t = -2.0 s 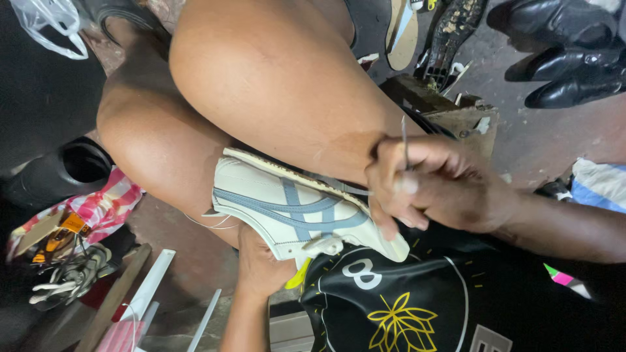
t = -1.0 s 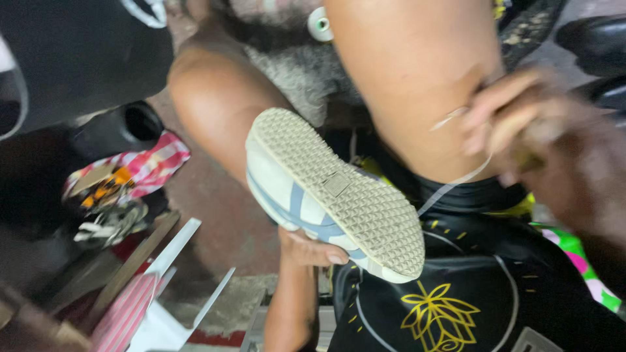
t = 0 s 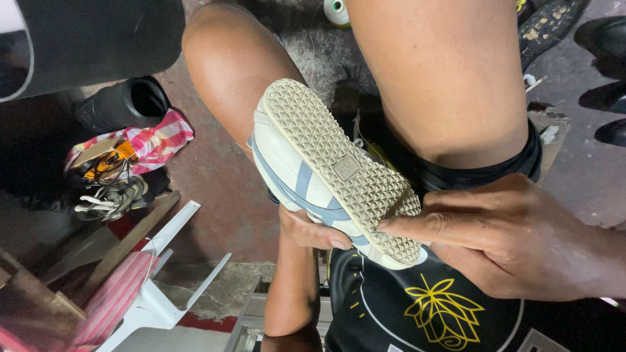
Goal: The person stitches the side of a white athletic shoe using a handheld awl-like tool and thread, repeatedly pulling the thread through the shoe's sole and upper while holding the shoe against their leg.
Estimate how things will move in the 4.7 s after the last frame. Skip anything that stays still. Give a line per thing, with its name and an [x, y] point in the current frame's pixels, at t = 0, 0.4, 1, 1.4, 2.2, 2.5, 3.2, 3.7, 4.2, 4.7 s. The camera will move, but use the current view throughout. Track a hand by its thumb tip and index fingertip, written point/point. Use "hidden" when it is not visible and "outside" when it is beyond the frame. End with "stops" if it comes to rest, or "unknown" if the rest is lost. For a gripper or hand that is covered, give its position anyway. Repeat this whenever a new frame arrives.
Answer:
white sneaker with blue stripes: [333, 178] [332, 173] [352, 151] [355, 146] [367, 144] [355, 130] [366, 139] [364, 133] [369, 149] [359, 156]
white stitching thread: hidden hidden [286, 158] [286, 158] [286, 158] [280, 161] [283, 171] [339, 168] [279, 169] [440, 176]
left hand: [342, 243]/[327, 160] [363, 234]/[350, 181] [405, 198]/[395, 178] [412, 191]/[401, 174] [381, 199]/[373, 174] [329, 175]/[346, 179] [364, 182]/[358, 164] [332, 158]/[346, 159] [379, 182]/[387, 168] [371, 186]/[374, 170]
right hand: [434, 246]/[392, 221] [453, 239]/[406, 207] [471, 184]/[436, 174] [470, 188]/[432, 163] [473, 177]/[458, 160] [387, 222]/[356, 200] [411, 229]/[404, 223] [394, 233]/[392, 227] [467, 179]/[466, 150] [472, 192]/[451, 174]

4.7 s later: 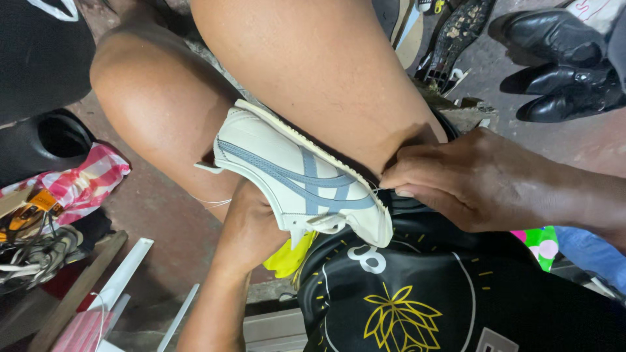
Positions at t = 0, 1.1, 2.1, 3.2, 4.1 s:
white sneaker with blue stripes: [298, 178] [300, 181] [289, 173] [269, 183] [278, 176]
brass-handled stitching awl: hidden hidden hidden [426, 218] [398, 212]
white stitching thread: [377, 190] [217, 208] [409, 179] [374, 238] [382, 220]
left hand: [314, 207]/[316, 190] [319, 213]/[319, 191] [393, 193]/[398, 166] [372, 240]/[372, 180] [389, 228]/[351, 141]
right hand: [410, 200]/[388, 185] [393, 200]/[427, 180] [422, 193]/[438, 167] [412, 249]/[402, 239] [415, 213]/[377, 175]

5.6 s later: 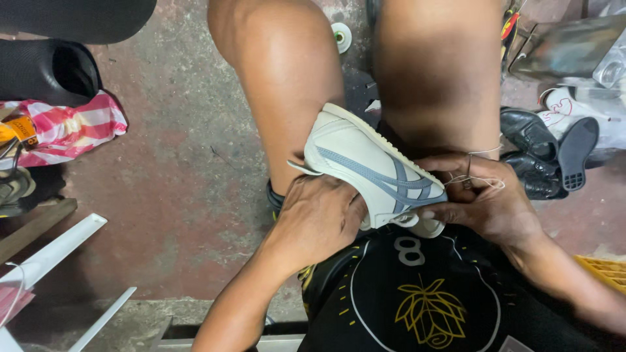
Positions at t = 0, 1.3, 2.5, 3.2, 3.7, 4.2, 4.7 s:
white sneaker with blue stripes: [372, 174] [319, 191] [334, 193] [323, 198] [319, 203] [316, 213] [339, 188]
brass-handled stitching awl: [468, 182] [416, 190] [440, 196] [482, 157] [524, 120] [433, 165] hidden
white stitching thread: [465, 180] [405, 191] [422, 197] [421, 198] [478, 158] [405, 169] [441, 185]
left hand: [361, 203]/[359, 197] [275, 217]/[267, 232] [334, 226]/[330, 204] [323, 219]/[316, 196] [322, 237]/[323, 210] [325, 252]/[319, 216] [390, 242]/[377, 215]
right hand: [424, 215]/[417, 168] [379, 223]/[371, 186] [400, 228]/[390, 160] [433, 205]/[419, 197] [507, 128]/[492, 163] [411, 180]/[428, 193] [479, 161]/[452, 194]

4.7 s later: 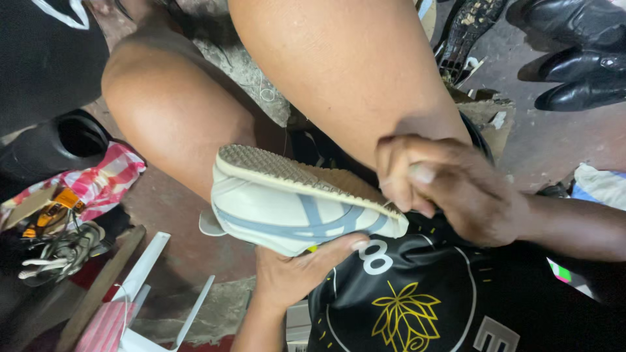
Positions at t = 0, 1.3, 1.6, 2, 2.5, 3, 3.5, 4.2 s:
white sneaker with blue stripes: [301, 203] [286, 211] [294, 193] [299, 183] [302, 177] [310, 180] [300, 158] [311, 184]
white stitching thread: [389, 200] hidden hidden hidden hidden hidden hidden [220, 222]
left hand: [362, 252]/[346, 223] [316, 268]/[288, 206] [339, 246]/[322, 213] [365, 223]/[343, 197] [376, 214]/[353, 192] [344, 269]/[331, 216] [248, 220]/[284, 207] [314, 222]/[309, 217]
right hand: [426, 169]/[406, 205] [405, 267]/[362, 241] [413, 229]/[379, 214] [428, 212]/[383, 192] [410, 209]/[386, 190] [424, 192]/[401, 181] [344, 247]/[331, 234] [360, 266]/[365, 258]

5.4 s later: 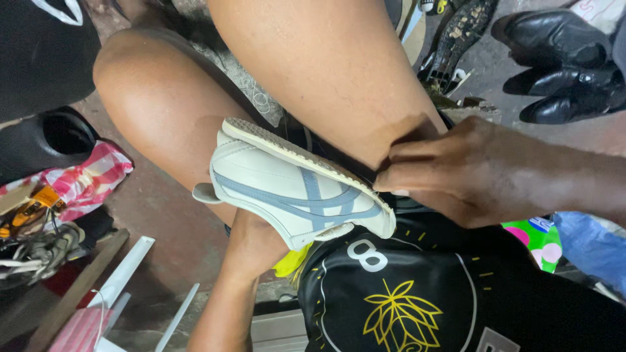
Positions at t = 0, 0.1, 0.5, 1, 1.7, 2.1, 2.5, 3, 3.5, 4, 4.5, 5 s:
white sneaker with blue stripes: [298, 188] [294, 187] [291, 186] [289, 187] [305, 180] [292, 169] [292, 170] [269, 195] [257, 190] [265, 182] [264, 174] [288, 177]
brass-handled stitching awl: hidden hidden hidden hidden hidden hidden [426, 190] [357, 254] [398, 231] [390, 224] [383, 217] [414, 184]
white stitching thread: hidden hidden hidden hidden [404, 155] [397, 176] [354, 213] [299, 260] [353, 245] [346, 234] [353, 205] [388, 180]
left hand: [315, 216]/[306, 192] [313, 216]/[304, 195] [312, 215]/[303, 192] [314, 217]/[303, 189] [304, 208]/[302, 202] [374, 233]/[370, 214] [338, 223]/[341, 210] [273, 282]/[266, 270] [360, 254]/[336, 209] [376, 250]/[332, 182] [377, 236]/[330, 170] [265, 196]/[266, 185]
right hand: [426, 205]/[382, 184] [423, 206]/[376, 181] [411, 203]/[375, 182] [399, 199]/[368, 179] [444, 145]/[494, 132] [432, 190]/[461, 163] [390, 209]/[366, 184] [356, 244]/[344, 227] [380, 257]/[369, 241] [425, 90]/[433, 64] [387, 230]/[358, 184] [388, 217]/[365, 158]

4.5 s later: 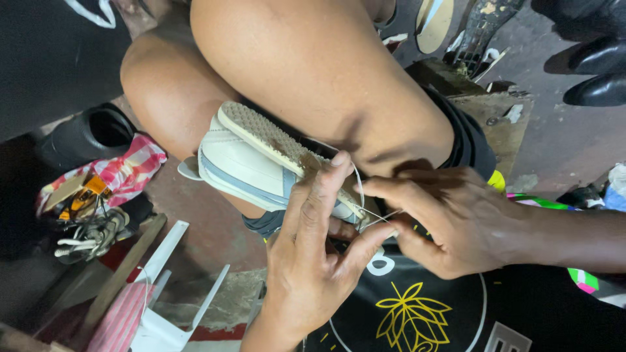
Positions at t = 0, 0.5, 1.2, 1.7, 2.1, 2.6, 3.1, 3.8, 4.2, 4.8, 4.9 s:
white sneaker with blue stripes: [276, 168] [302, 172] [298, 204] [295, 187] [285, 194] [283, 196] [297, 184] [318, 193] [321, 200] stops
brass-handled stitching awl: [393, 214] [426, 182] [407, 186] [401, 180] [382, 180] [382, 180] [392, 171] [430, 185] [438, 165] [456, 115] [460, 103]
white stitching thread: [364, 200] [400, 177] [387, 185] [380, 183] [369, 180] [374, 181] [368, 177] [390, 181] [385, 190] [406, 166] [411, 161]
left hand: [386, 232]/[339, 166] [279, 189]/[281, 179] [317, 234]/[313, 217] [264, 242]/[268, 225] [287, 228]/[279, 220] [198, 208]/[189, 243] [265, 220]/[265, 216] [327, 218]/[323, 197] [329, 224]/[324, 204] [321, 235]/[326, 215] [325, 234]/[328, 211]
right hand: [399, 227]/[371, 180] [399, 214]/[378, 154] [377, 222]/[357, 186] [371, 217]/[357, 182] [357, 219]/[348, 191] [358, 217]/[351, 188] [368, 211]/[357, 179] [410, 227]/[392, 140] [411, 173]/[362, 168] [441, 149]/[453, 167] [444, 129]/[453, 162]

